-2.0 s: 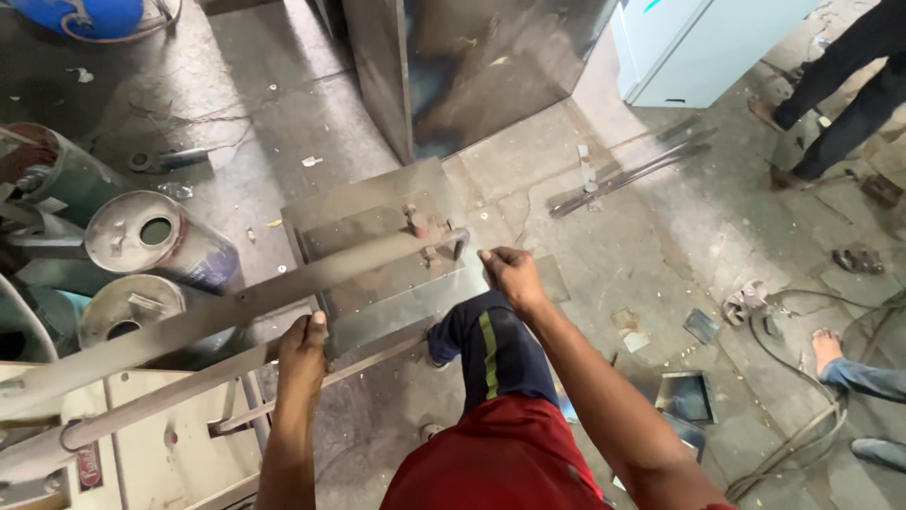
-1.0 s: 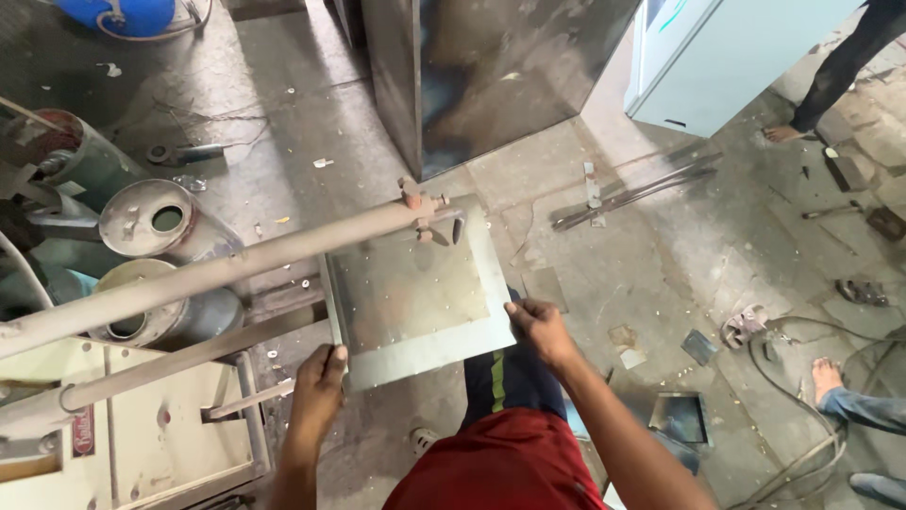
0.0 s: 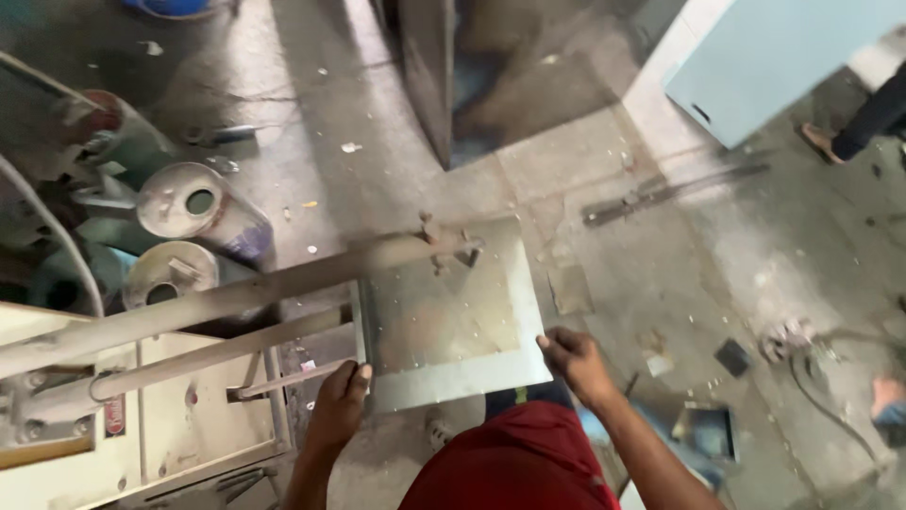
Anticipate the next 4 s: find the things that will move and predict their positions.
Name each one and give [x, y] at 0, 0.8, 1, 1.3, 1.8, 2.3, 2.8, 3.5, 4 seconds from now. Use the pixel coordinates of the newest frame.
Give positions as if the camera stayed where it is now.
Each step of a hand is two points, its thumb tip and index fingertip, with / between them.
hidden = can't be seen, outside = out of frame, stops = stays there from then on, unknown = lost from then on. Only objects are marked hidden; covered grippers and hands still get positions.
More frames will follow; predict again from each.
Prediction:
grey flanged metal panel with welded plate: [450, 315] [513, 412] [514, 427] [593, 412] [652, 509] outside outside outside outside
left hand: [365, 368]/[362, 381] [462, 438]/[451, 455] [480, 444]/[464, 453] [552, 437]/[532, 433] [589, 478]/[575, 463] [582, 480]/[576, 472] outside/[617, 504] outside outside
right hand: [539, 339]/[539, 354] [592, 467]/[590, 474] [568, 498]/[572, 499] [580, 439]/[564, 436] outside outside outside outside outside

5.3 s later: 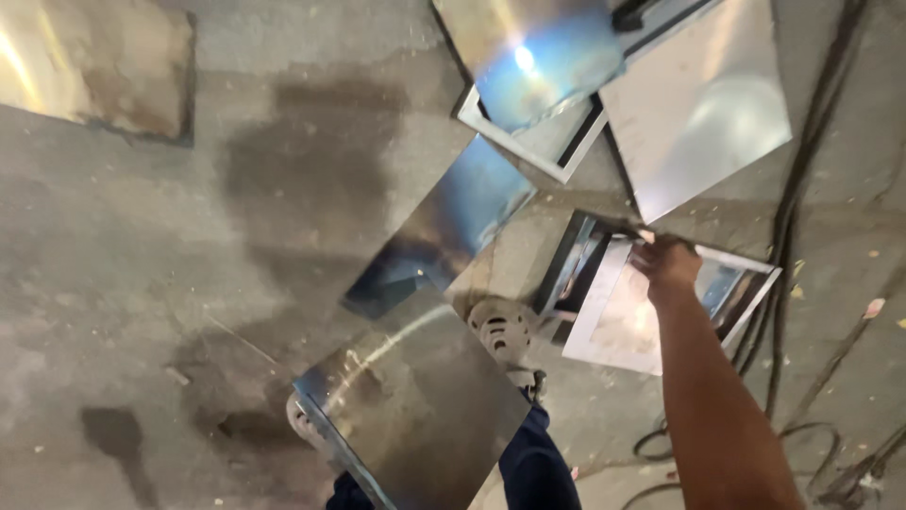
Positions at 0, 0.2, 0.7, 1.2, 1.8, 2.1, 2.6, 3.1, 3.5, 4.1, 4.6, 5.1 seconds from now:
grey flanged metal panel with welded plate: [626, 312] [565, 335] stops
flanged metal panel with blue-tinted edge: [413, 404] [389, 427] [276, 503] [250, 467] [246, 427] [187, 433] outside hidden hidden hidden hidden hidden
small flat rust-stained metal sheet: [92, 64] [92, 64] [92, 64] [92, 64] outside outside hidden hidden hidden hidden hidden hidden
left hand: [364, 430]/[365, 430] [336, 450]/[342, 448] outside outside/[275, 499] [271, 495]/[250, 484] outside/[240, 492] outside unknown
right hand: [659, 242]/[656, 237] [591, 279]/[588, 269] [420, 408]/[413, 399] [281, 293]/[294, 269] [72, 223]/[92, 179] [196, 315]/[223, 332] outside unknown

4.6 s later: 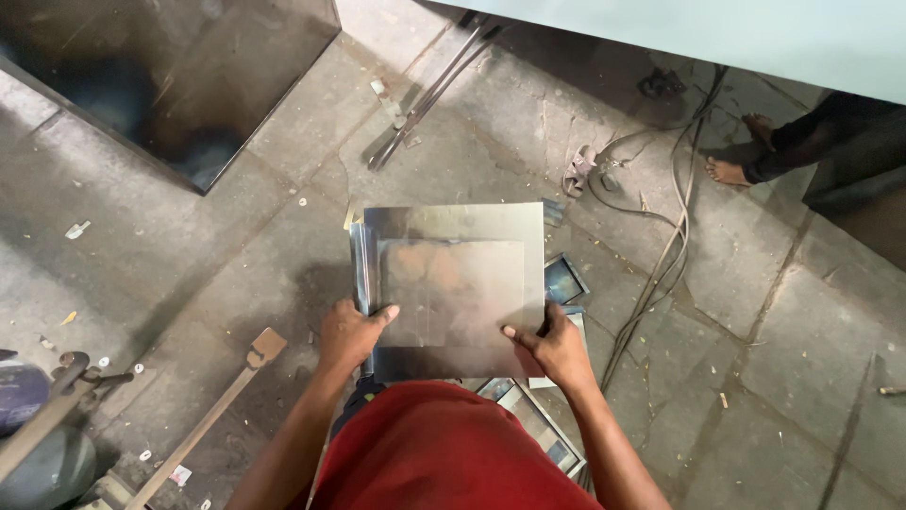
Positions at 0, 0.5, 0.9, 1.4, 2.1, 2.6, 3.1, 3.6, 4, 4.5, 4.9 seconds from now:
flanged metal panel with blue-tinted edge: [450, 292] [425, 291] [322, 325] [227, 399] [130, 388] [131, 388] [139, 419] [143, 441] [167, 402] [195, 405] [230, 355]
small flat rust-stained metal sheet: [452, 293] [426, 291] [343, 309] [279, 351] [226, 328] [225, 337] [243, 372] [252, 391] [270, 359] [294, 366] [319, 318]
left hand: [396, 311]/[375, 319] [368, 319]/[350, 321] [283, 380]/[267, 392] [189, 469]/[178, 479] [88, 446]/[76, 456] [86, 445]/[74, 454] [79, 479]/[61, 476] [79, 509]/[59, 506] [104, 474]/[95, 471] [127, 476]/[122, 472] [155, 427]/[150, 417]
right hand: [506, 331]/[534, 318] [485, 319]/[506, 304] [399, 313]/[414, 279] [300, 363]/[315, 323] [195, 354]/[228, 318] [199, 369]/[233, 336] [201, 393]/[233, 358] [210, 418]/[240, 379] [225, 381]/[257, 347] [266, 387]/[294, 356] [288, 337]/[314, 310]

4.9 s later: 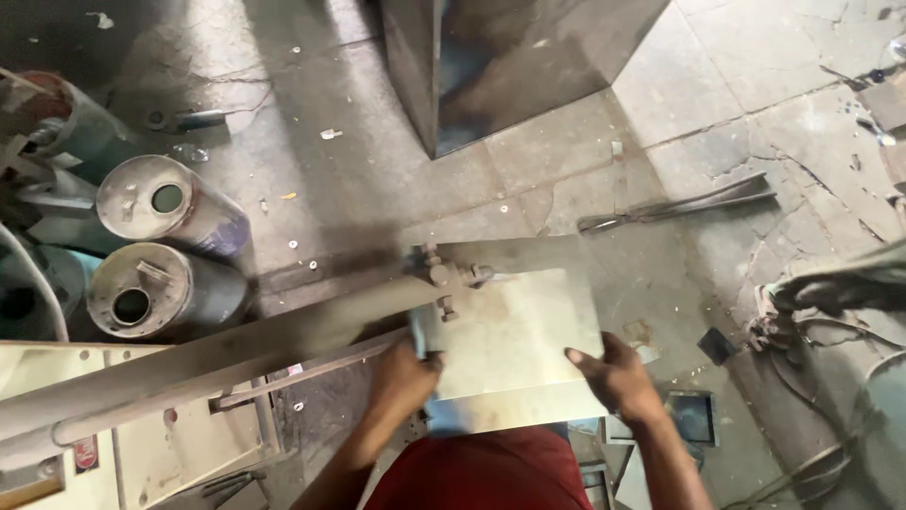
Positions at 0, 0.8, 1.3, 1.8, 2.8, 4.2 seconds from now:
flanged metal panel with blue-tinted edge: [507, 337] [539, 347] [549, 356] [553, 312] [547, 280] [518, 264]
small flat rust-stained metal sheet: [507, 333] [536, 344] [546, 353] [553, 308] [548, 277] [520, 260]
left hand: [434, 360]/[423, 349] [475, 362]/[456, 352] [494, 366]/[473, 368] [478, 339]/[467, 357] [464, 312]/[467, 334] [457, 276]/[473, 295]
right hand: [567, 351]/[574, 337] [600, 365]/[606, 353] [608, 376]/[612, 370] [614, 329]/[619, 330] [607, 295]/[610, 299] [580, 275]/[582, 271]

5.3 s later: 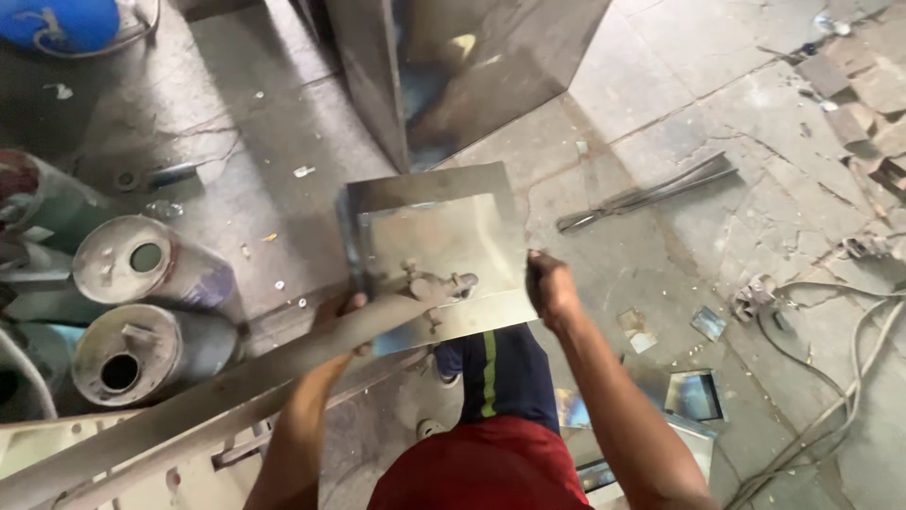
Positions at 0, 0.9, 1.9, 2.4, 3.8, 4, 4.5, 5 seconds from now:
flanged metal panel with blue-tinted edge: [437, 258] [397, 267] [393, 328] [408, 362] [463, 317] [477, 324] [479, 318] [518, 317]
small flat rust-stained metal sheet: [439, 255] [397, 266] [396, 324] [411, 358] [462, 313] [477, 321] [479, 316] [517, 312]
left hand: [358, 295]/[365, 311] [315, 316]/[321, 338] [305, 384]/[311, 404] [319, 406]/[329, 395] [383, 367]/[395, 363] [398, 366]/[409, 355] [399, 359]/[410, 354] [449, 353]/[453, 369]
right hand: [532, 253]/[527, 263] [496, 261]/[491, 277] [500, 318]/[494, 338] [512, 356]/[494, 360] [560, 307]/[555, 327] [575, 315]/[567, 334] [572, 306]/[565, 326] [614, 311]/[608, 329]

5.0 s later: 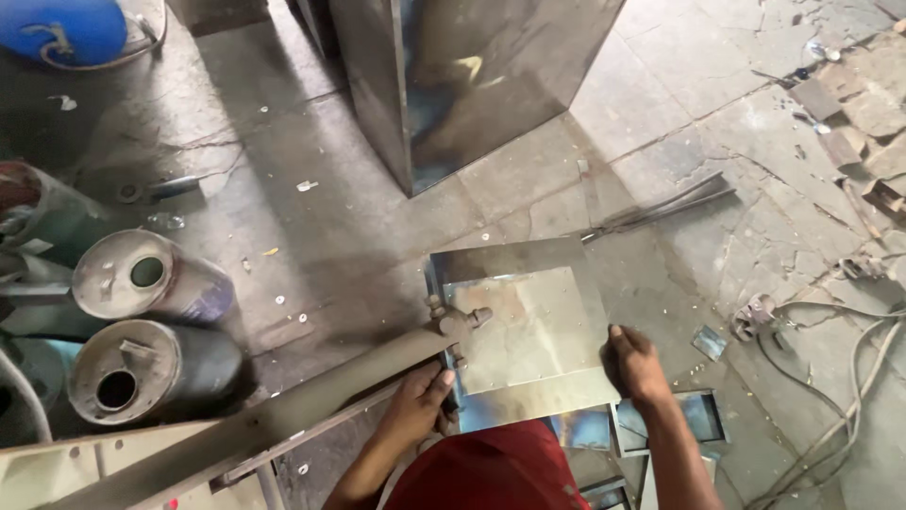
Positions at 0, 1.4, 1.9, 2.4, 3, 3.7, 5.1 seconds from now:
flanged metal panel with blue-tinted edge: [521, 334] [490, 298] [459, 314] [442, 306] [438, 313] [483, 321] [573, 356]
small flat rust-stained metal sheet: [520, 330] [491, 295] [461, 312] [444, 303] [439, 310] [485, 324] hidden
left hand: [453, 371]/[457, 388] [415, 346]/[420, 359] [382, 365]/[395, 370] [359, 359]/[366, 372] [349, 358]/[360, 369] [405, 373]/[414, 384] [566, 367]/[545, 363]
right hand: [614, 329]/[609, 347] [579, 288]/[570, 304] [559, 303]/[550, 325] [539, 295]/[534, 318] [535, 301]/[527, 323] [586, 336]/[573, 343] [583, 422]/[569, 430]

